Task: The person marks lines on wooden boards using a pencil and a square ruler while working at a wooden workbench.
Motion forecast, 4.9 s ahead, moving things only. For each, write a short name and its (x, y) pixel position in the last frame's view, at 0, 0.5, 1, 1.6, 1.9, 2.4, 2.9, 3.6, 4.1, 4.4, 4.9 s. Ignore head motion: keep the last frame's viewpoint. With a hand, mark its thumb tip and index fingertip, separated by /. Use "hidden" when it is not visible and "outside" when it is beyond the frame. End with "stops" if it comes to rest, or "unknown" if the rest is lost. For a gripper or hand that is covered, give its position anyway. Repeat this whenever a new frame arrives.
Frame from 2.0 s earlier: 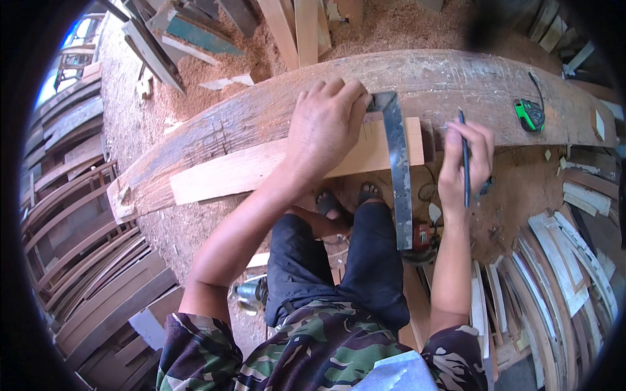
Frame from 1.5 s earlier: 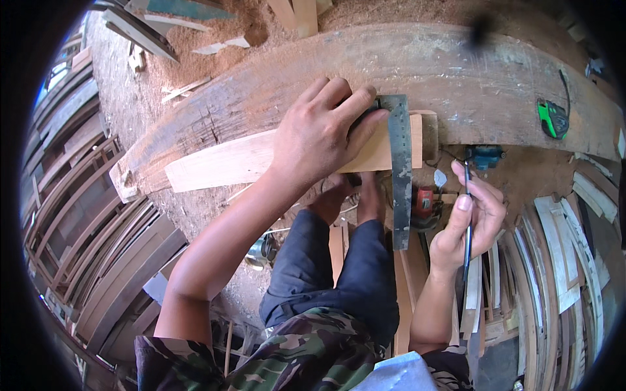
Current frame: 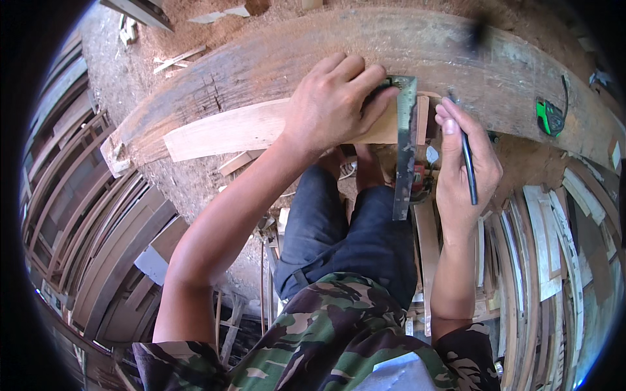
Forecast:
metal try square: (406, 135) (344, 138) (269, 163) (281, 152) (278, 139) (261, 137) (332, 117) (354, 132) (355, 131) (359, 122) (357, 118)
dark pencil: (466, 152) (429, 109) (446, 124) (422, 141) (423, 123) (419, 110) (439, 164) (440, 173) (410, 151) (406, 144) (419, 156)
light wooden board: (291, 124) (287, 124) (277, 124) (285, 86) (289, 80) (283, 81) (286, 85) stops
left hand: (388, 91)/(376, 78) (333, 142)/(289, 100) (256, 146)/(230, 135) (270, 138)/(248, 127) (266, 113)/(257, 82) (254, 112)/(246, 90) (331, 54)/(310, 42) (351, 77)/(321, 50) (354, 76)/(320, 48) (359, 78)/(328, 49) (360, 83)/(334, 46)
right hand: (448, 123)/(447, 108) (404, 139)/(416, 93) (415, 141)/(430, 112) (398, 132)/(413, 118) (392, 129)/(413, 111) (386, 109)/(409, 97) (415, 143)/(433, 135) (435, 150)/(448, 126) (388, 131)/(392, 121) (388, 126)/(390, 116) (398, 139)/(402, 132)

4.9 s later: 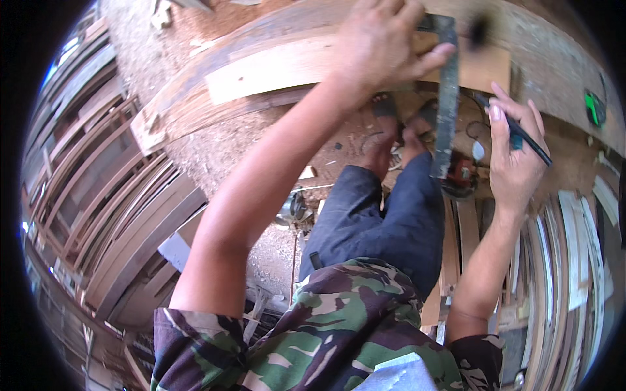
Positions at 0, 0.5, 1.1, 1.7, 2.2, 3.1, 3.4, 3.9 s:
metal try square: (448, 86) (451, 95) (452, 98) (453, 97) (473, 99) (479, 104) stops
dark pencil: (514, 127) (516, 127) (508, 125) (496, 133) (542, 151) (523, 127) (520, 132) (541, 153)
left hand: (453, 51)/(425, 14) (450, 54)/(430, 1) (452, 55)/outside (454, 56)/outside (471, 58)/(452, 3) (473, 63)/(460, 2) (475, 64)/(458, 2) (479, 62)/(464, 2)
right hand: (495, 108)/(496, 102) (498, 105)/(500, 100) (491, 107)/(493, 95) (481, 115)/(478, 105) (531, 131)/(529, 119) (510, 110)/(512, 101) (507, 115)/(506, 106) (529, 130)/(528, 123)

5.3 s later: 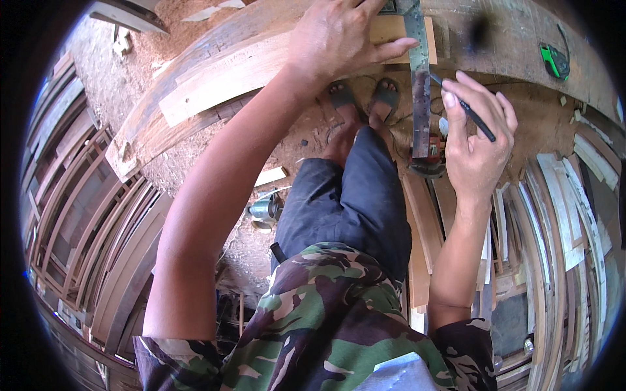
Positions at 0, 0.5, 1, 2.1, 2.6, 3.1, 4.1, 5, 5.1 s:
metal try square: (420, 70) (487, 45) (529, 49) hidden hidden hidden (260, 19) (507, 82) (502, 77)
dark pencil: (465, 108) (453, 131) (516, 131) hidden hidden hidden (370, 63) hidden hidden
light wooden board: (296, 54) (292, 55) (291, 150) (260, 188) (260, 148) (242, 164) stops
light grooved wooden board: (269, 176) (269, 176) (269, 176) (269, 176) (269, 176) (257, 175) (160, 230) (175, 185) (175, 186)
left hand: (411, 39)/outside (379, 44)/outside (305, 173)/(294, 115) (252, 179)/(252, 194) (255, 152)/(254, 167) (256, 182)/(262, 176) (207, 257)/(204, 223) (171, 201)/(168, 169) (171, 201)/(168, 170)
right hand: (450, 94)/(448, 83) (467, 97)/(460, 102) (505, 100)/(499, 104) (127, 114)/(124, 105) (125, 123)/(120, 113) unknown

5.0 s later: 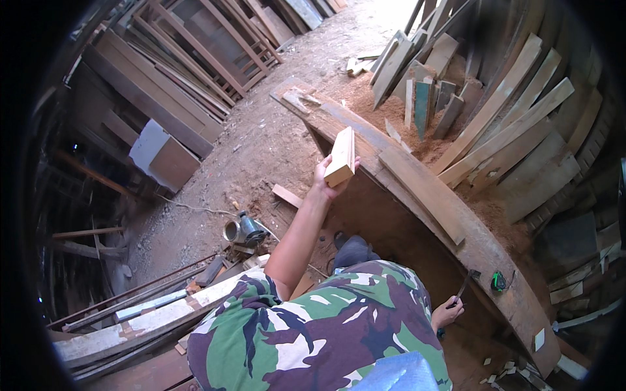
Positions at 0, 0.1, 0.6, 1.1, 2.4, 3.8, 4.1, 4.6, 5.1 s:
metal try square: (467, 282) (466, 280) (455, 283) (450, 289) (453, 303) (444, 317) (441, 302) (401, 327) (455, 291)
light grooved wooden board: (341, 156) (340, 157) (337, 156) (359, 160) (353, 162) (337, 173) (356, 139) (420, 190) (425, 196)
left hand: (330, 154)/(350, 151) (330, 154)/(348, 151) (327, 157)/(343, 151) (351, 162)/(360, 162) (357, 201)/(341, 178) (335, 178)/(336, 185) (338, 178)/(330, 156) (398, 188)/(418, 176) (411, 195)/(428, 187)
right hand: (455, 295)/(457, 298) (454, 295)/(457, 298) (447, 298)/(452, 302) (443, 304)/(447, 306) (443, 316)/(445, 319) (433, 321)/(432, 325) (428, 312)/(428, 317) (386, 327)/(384, 332) (424, 294)/(429, 302)

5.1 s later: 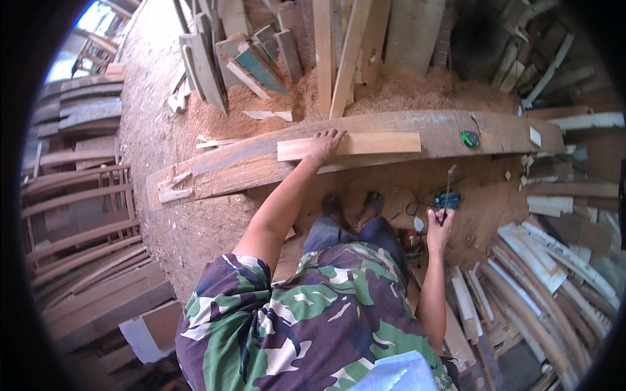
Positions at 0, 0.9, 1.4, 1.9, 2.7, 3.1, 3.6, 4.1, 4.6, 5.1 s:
metal try square: (449, 184) (383, 140) (410, 117) (436, 107) hidden hidden hidden (438, 124) (446, 143) (444, 146)
dark pencil: (443, 215) (411, 143) (426, 143) (433, 127) hidden hidden (453, 128) (436, 138) (438, 153) (436, 157)
light grooved wooden board: (349, 145) (341, 161) (348, 158) (340, 133) (343, 117) (335, 111) (341, 117) (350, 128) (354, 132) (353, 134)
left hand: (336, 152)/(340, 131) (331, 173)/(334, 147) (307, 177)/(293, 138) (277, 171)/(263, 147) (282, 171)/(276, 150) (270, 170)/(264, 154) (270, 167)/(265, 156) (239, 164)/(232, 155) (243, 168)/(235, 162) (239, 171)/(233, 164)
right hand: (430, 210)/(439, 211) (409, 162)/(408, 142) (415, 165)/(421, 145) (421, 142)/(430, 124) (439, 138)/(449, 112) (445, 136)/(456, 110) (443, 142)/(453, 117) (419, 150)/(431, 132) (422, 150)/(433, 151) (420, 151)/(432, 155)

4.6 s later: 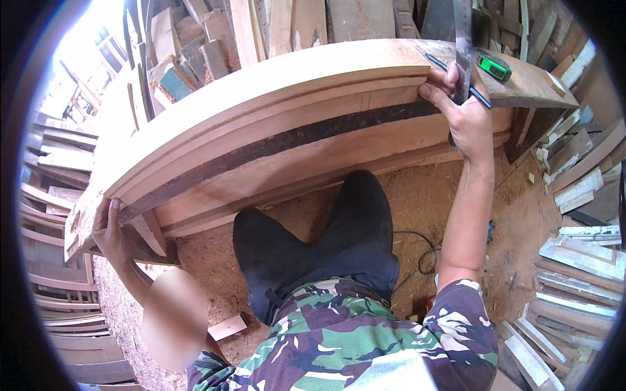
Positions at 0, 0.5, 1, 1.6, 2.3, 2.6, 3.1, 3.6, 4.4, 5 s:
metal try square: (463, 44) (463, 47) (458, 48) (518, 70) (331, 98) (332, 94) (342, 93) stops
dark pencil: (459, 81) (458, 85) (456, 82) (492, 157) (417, 164) (426, 166) (417, 164) (416, 161) (388, 133) (406, 151)
light grooved wooden board: (259, 88) (256, 91) (254, 89) (302, 76) stops
left hand: (112, 200)/(109, 191) (110, 204)/(107, 195) (110, 205)/(107, 194) (89, 196)/(69, 181) (282, 59)/(280, 51) (292, 65)/(293, 50) (308, 66)/(304, 56) (307, 68)/(304, 56) (303, 74)/(290, 70) (307, 70)/(287, 70)
right hand: (421, 88)/(446, 81) (418, 86)/(448, 88) (417, 83)/(443, 84) (489, 111)/(468, 102) (416, 177)/(402, 136) (428, 171)/(426, 131) (414, 163)/(421, 126) (406, 158)/(416, 128) (374, 125)/(377, 110) (398, 140)/(399, 126)

